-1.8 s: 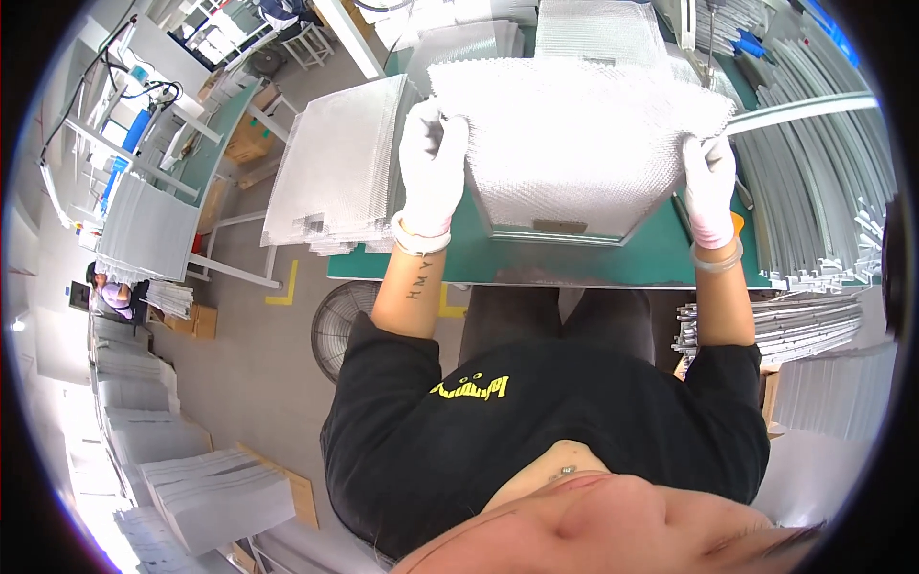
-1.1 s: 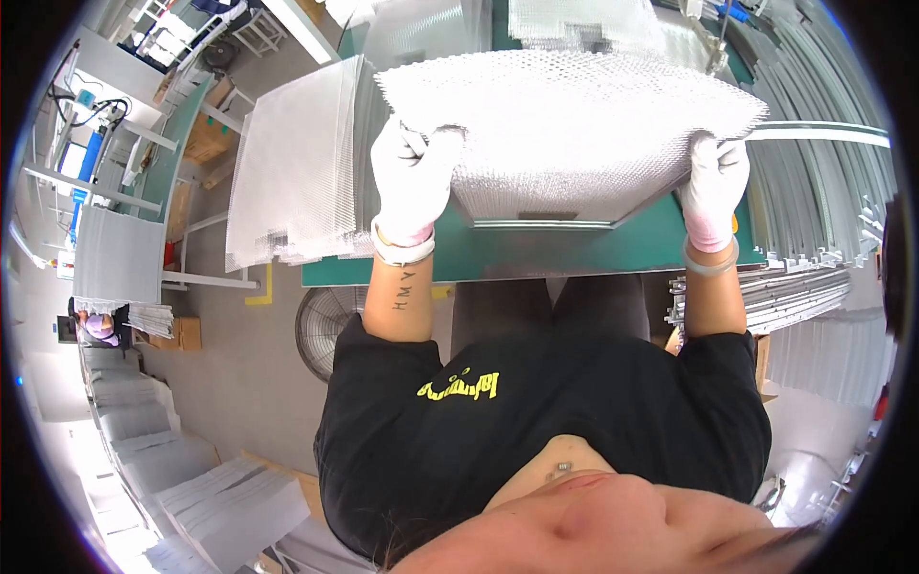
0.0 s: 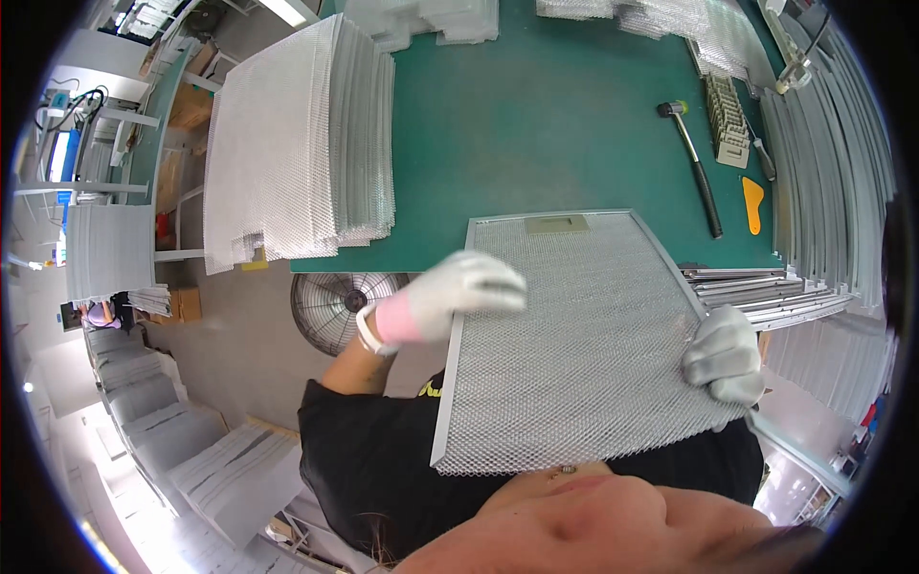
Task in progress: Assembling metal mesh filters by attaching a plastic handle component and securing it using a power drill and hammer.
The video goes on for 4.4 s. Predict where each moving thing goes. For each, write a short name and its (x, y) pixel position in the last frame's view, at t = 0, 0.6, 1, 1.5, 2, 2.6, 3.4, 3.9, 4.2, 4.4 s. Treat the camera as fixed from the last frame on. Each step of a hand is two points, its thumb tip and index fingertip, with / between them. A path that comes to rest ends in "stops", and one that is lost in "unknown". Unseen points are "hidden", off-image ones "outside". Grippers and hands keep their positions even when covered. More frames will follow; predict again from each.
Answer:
framed metal mesh filter: (574, 344) (568, 342) (568, 348) (561, 340) (566, 341) (565, 330) (548, 135) (570, 279) (581, 315) (577, 218)
left hand: (478, 323)/(504, 315) (468, 238)/(479, 222) (455, 218)/(475, 208) (576, 206)/(579, 202) (577, 211)/(580, 203) (564, 204)/(574, 200) (430, 144)/(393, 113) (444, 341)/(461, 315) (438, 398)/(455, 362) (460, 237)/(453, 226)
right hand: (708, 373)/(712, 365) (693, 376)/(705, 368) (687, 391)/(698, 381) (675, 403)/(701, 381) (677, 383)/(695, 383) (712, 400)/(703, 358) (611, 186)/(647, 146) (749, 295)/(729, 272) (777, 326)/(751, 302) (726, 215)/(817, 163)

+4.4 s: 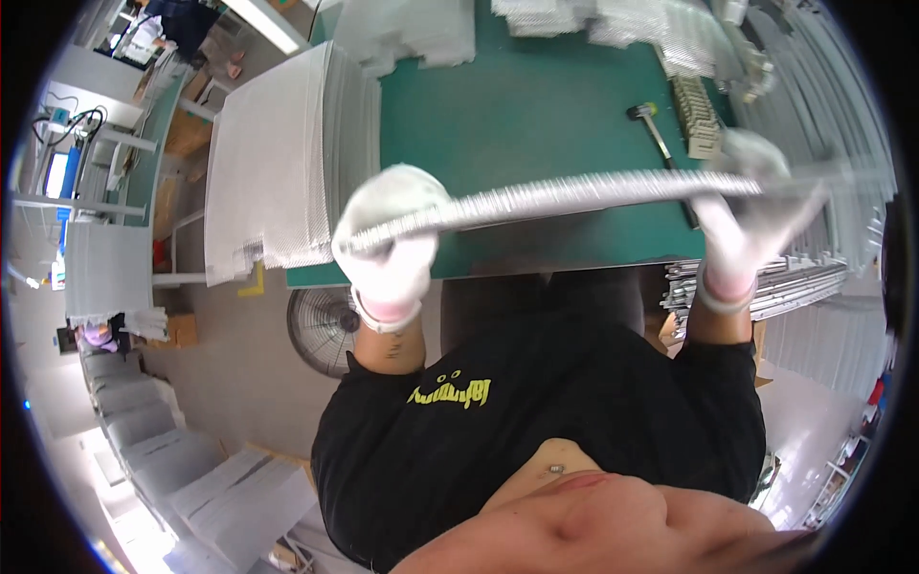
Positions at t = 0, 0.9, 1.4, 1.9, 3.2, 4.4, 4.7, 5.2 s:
framed metal mesh filter: (553, 208) (507, 200) (514, 175) (514, 191) (513, 200) (540, 164) (500, 104) (527, 99)
black-handled hammer: (665, 155) (665, 155) (665, 155) (665, 155) (665, 155) (665, 155) (690, 183) (716, 218)
left hand: (445, 230)/(439, 221) (443, 165)/(335, 126) (410, 118)/(359, 98) (399, 126)/(357, 110) (413, 142)/(378, 119) (508, 65)/(493, 13) (754, 201)/(725, 164) (730, 164)/(724, 130)
right hand: (701, 201)/(788, 141) (614, 151)/(527, 117) (589, 122)/(497, 84) (519, 128)/(469, 96) (450, 142)/(461, 120) (710, 154)/(720, 133) (685, 168)/(691, 154) (737, 200)/(738, 171)

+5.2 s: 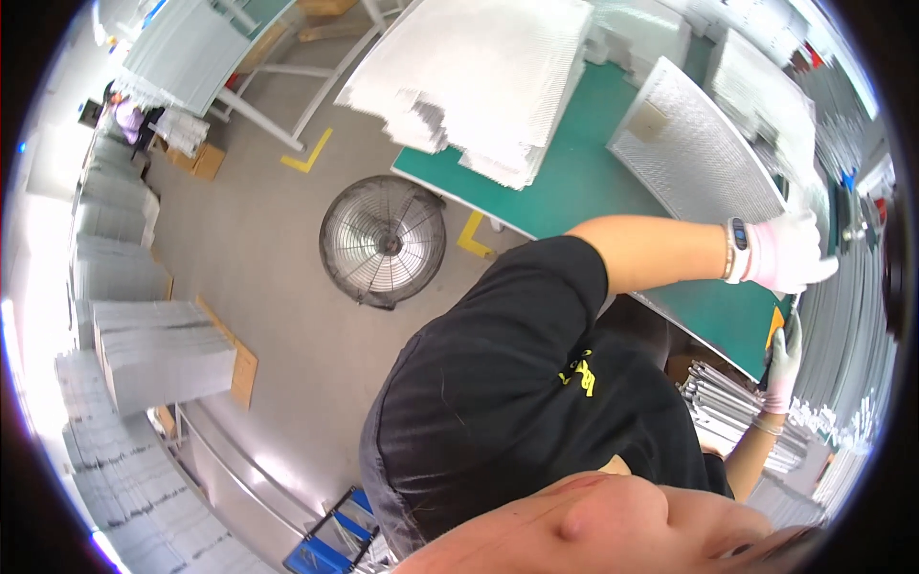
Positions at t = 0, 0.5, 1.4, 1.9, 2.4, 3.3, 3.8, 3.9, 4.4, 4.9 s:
framed metal mesh filter: (696, 158) (703, 163) (705, 163) (711, 176) (710, 162) (724, 165) stops
black-handled hammer: (790, 319) hidden (818, 315) (769, 306) stops
power drill with screw feeder: hidden hidden hidden (862, 176) (835, 201) (816, 163) (806, 194) (803, 181) (829, 181) (825, 163)
left hand: (804, 293)/(811, 268) (803, 266)/(818, 221) (797, 260)/(788, 249) (790, 285)/(785, 269) (801, 258)/(798, 246) (801, 258)/(800, 252) (794, 267)/(793, 254) (793, 262)/(793, 250) stops
right hand: (779, 330)/(790, 310) (855, 385)/(879, 353) (790, 358)/(807, 324) unknown

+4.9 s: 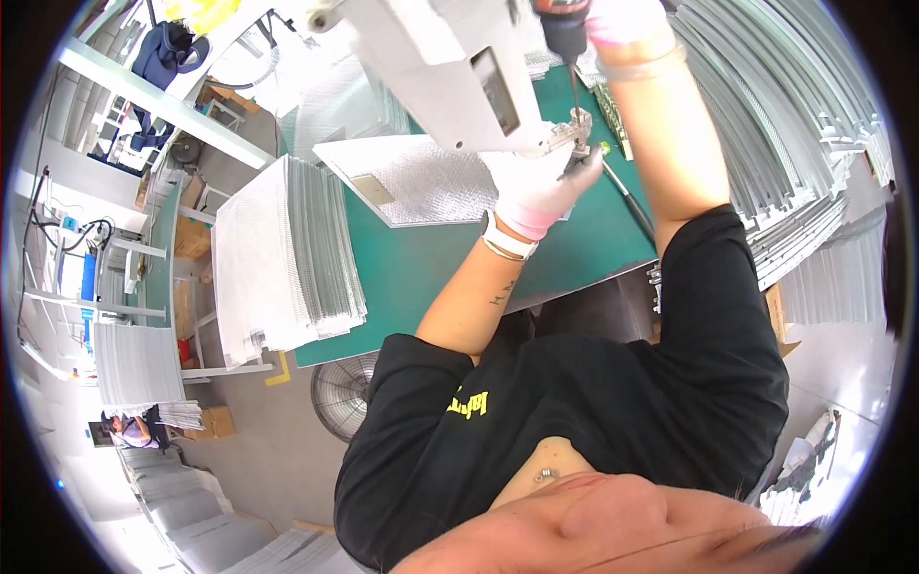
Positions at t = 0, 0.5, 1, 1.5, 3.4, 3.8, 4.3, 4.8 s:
framed metal mesh filter: (431, 182) (418, 206) (427, 188) (497, 272) (569, 319) (571, 306) (573, 337) (569, 345)
power drill with screw feeder: (474, 60) (430, 94) (477, 84) (568, 95) hidden hidden hidden (504, 188)
left hand: (591, 148)/(587, 138) (596, 155)/(587, 146) (585, 166)/(580, 155) (506, 372)/(501, 367) (530, 296)/(528, 262) (553, 295)/(549, 258) (557, 329)/(537, 322) (532, 340)/(544, 311)
right hand: outside outside outside outside (574, 202)/(527, 132) (585, 294)/(577, 233) unknown

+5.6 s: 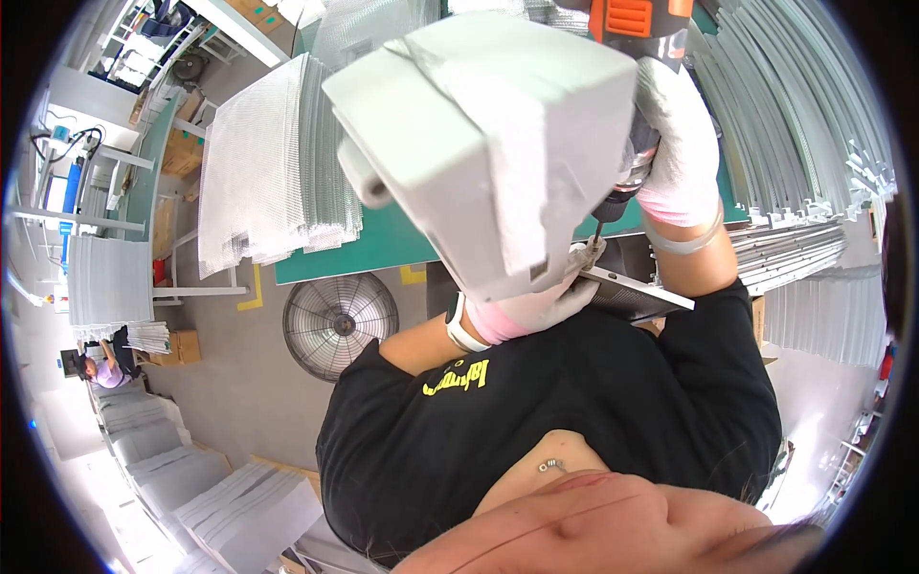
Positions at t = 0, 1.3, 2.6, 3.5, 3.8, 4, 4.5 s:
framed metal mesh filter: (610, 294) (518, 213) (523, 209) (444, 113) (485, 118) (470, 116) (422, 118)
black-handled hammer: (639, 151) (639, 151) (475, 133) (657, 134) (717, 185) (613, 168) (673, 135)
power drill with screw feeder: (517, 136) hidden hidden hidden (767, 19) stops
left hand: (586, 283)/(590, 250) (470, 169)/(464, 134) (472, 311)/(472, 292) (588, 110)/(573, 65) (555, 89)/(556, 66) (550, 101)/(550, 83) (572, 137)/(554, 100)

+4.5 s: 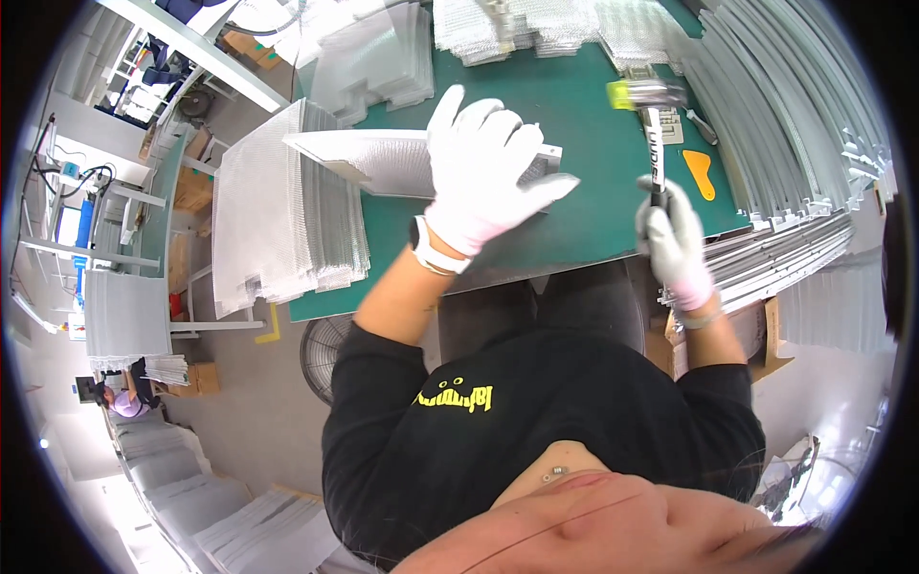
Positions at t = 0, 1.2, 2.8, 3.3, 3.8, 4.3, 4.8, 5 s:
framed metal mesh filter: (416, 162) (446, 240) hidden hidden hidden hidden hidden hidden
black-handled hammer: (656, 165) (633, 207) (627, 200) (627, 200) (627, 200) (627, 200) (627, 200) hidden
notched metal mesh sheet: (258, 211) (258, 211) (256, 212) (373, 170) (477, 201) stops
notched metal mesh sheet: (370, 60) (370, 60) (370, 60) (370, 60) (370, 60) (361, 54) (351, 59) (428, 150)
left hand: (564, 168)/(542, 135) (270, 222)/(372, 220) (285, 283)/(274, 244) (468, 295)/(468, 271) (458, 233)/(431, 197) (470, 231)/(446, 197) (459, 220)/(430, 187) (364, 265)/(380, 217)
right hand: (653, 208)/(648, 178) (637, 181)/(646, 142) (854, 192)/(856, 171) (665, 190)/(659, 160) (459, 151)/(440, 116) (373, 33)/(372, 4) outside (543, 149)/(534, 128)

